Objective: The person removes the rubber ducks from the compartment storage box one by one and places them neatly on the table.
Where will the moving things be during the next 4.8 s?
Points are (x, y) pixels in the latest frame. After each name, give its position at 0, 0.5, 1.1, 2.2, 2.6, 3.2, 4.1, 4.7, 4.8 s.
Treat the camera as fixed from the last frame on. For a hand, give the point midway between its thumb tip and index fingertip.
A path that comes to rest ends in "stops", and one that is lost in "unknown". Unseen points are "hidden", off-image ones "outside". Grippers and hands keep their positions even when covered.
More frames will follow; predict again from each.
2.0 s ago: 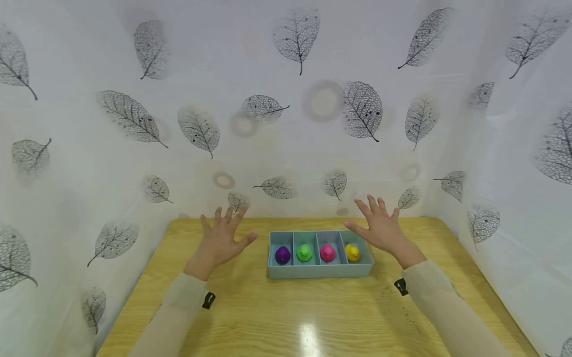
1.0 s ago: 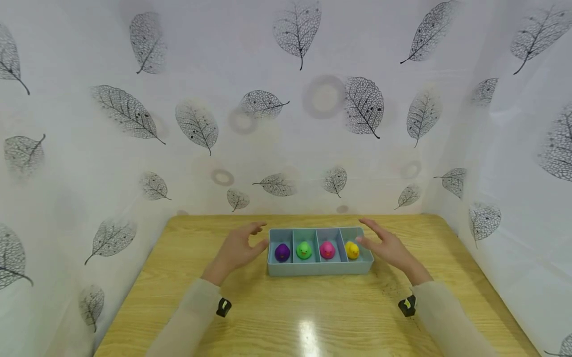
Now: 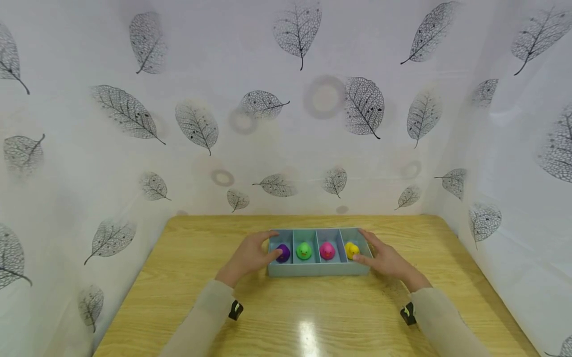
purple rubber duck: (282, 253) (282, 253) (282, 253) (282, 253) (282, 252) (284, 250) (270, 234) (255, 233) (253, 233)
left hand: (280, 244) (281, 247) (282, 251) (283, 254) (283, 255) (285, 253) (273, 236) (257, 234) (254, 234)

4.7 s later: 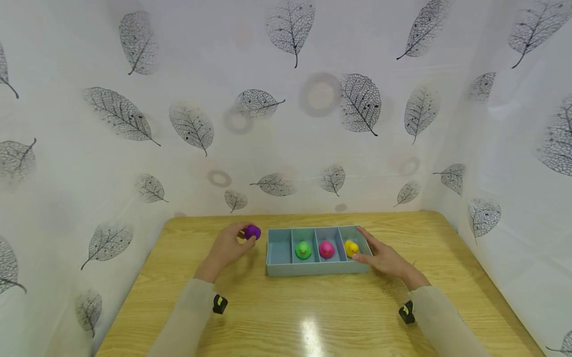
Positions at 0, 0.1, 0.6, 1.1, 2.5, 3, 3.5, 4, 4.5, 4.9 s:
purple rubber duck: (253, 233) (251, 233) (245, 237) (243, 242) stops
left hand: (255, 234) (252, 234) (246, 237) (244, 242) (242, 244) (241, 244) (244, 234) (268, 230) (285, 235) (294, 239)

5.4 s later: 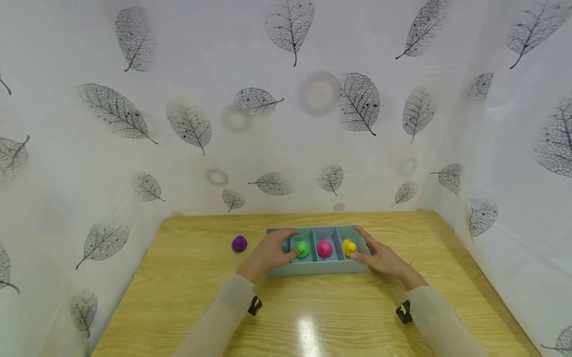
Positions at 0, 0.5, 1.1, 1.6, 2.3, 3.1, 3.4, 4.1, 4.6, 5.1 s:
green rubber duck: (301, 249) (301, 249) (302, 249) (303, 249) (303, 249) (302, 240) (298, 234) (285, 224) (273, 225) (259, 228)
left hand: (299, 243) (304, 247) (305, 248) (305, 250) (306, 252) (306, 243) (303, 236) (289, 225) (275, 226) (262, 228)

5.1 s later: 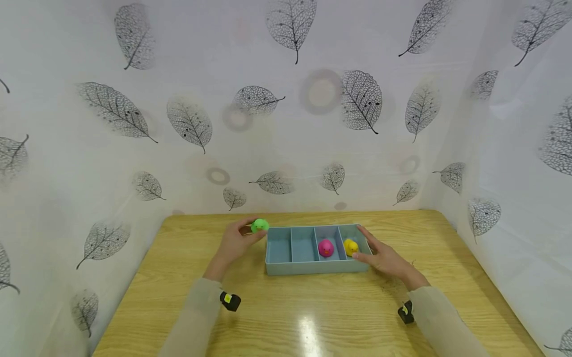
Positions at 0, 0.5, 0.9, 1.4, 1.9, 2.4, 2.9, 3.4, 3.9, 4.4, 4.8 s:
green rubber duck: (260, 227) (248, 229) (238, 231) (229, 233) (224, 237) (222, 241) stops
left hand: (263, 228) (249, 229) (238, 230) (228, 233) (222, 236) (221, 241) (220, 241) (221, 242) (220, 242) (217, 234) (222, 223)

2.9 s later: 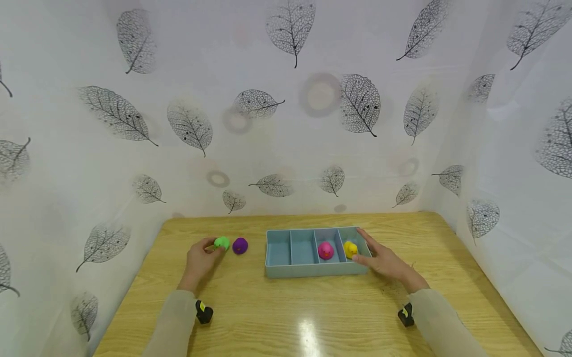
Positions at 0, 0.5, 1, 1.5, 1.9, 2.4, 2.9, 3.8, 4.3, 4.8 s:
left hand: (220, 244) (220, 244) (220, 244) (217, 236) (222, 225) (254, 224) (275, 228) (298, 233) (309, 238) (318, 242)

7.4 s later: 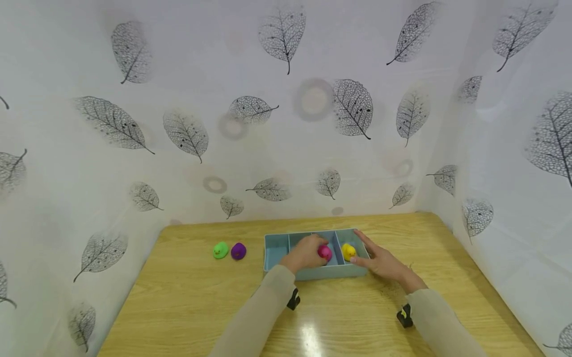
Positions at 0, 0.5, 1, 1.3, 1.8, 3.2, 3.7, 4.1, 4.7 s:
pink rubber duck: (324, 253) (325, 253) (326, 252) (326, 252) (328, 249) (309, 234) (295, 232) (286, 233) (270, 234)
left hand: (327, 253) (327, 256) (329, 256) (330, 255) (332, 253) (312, 234) (298, 233) (288, 233) (272, 234)

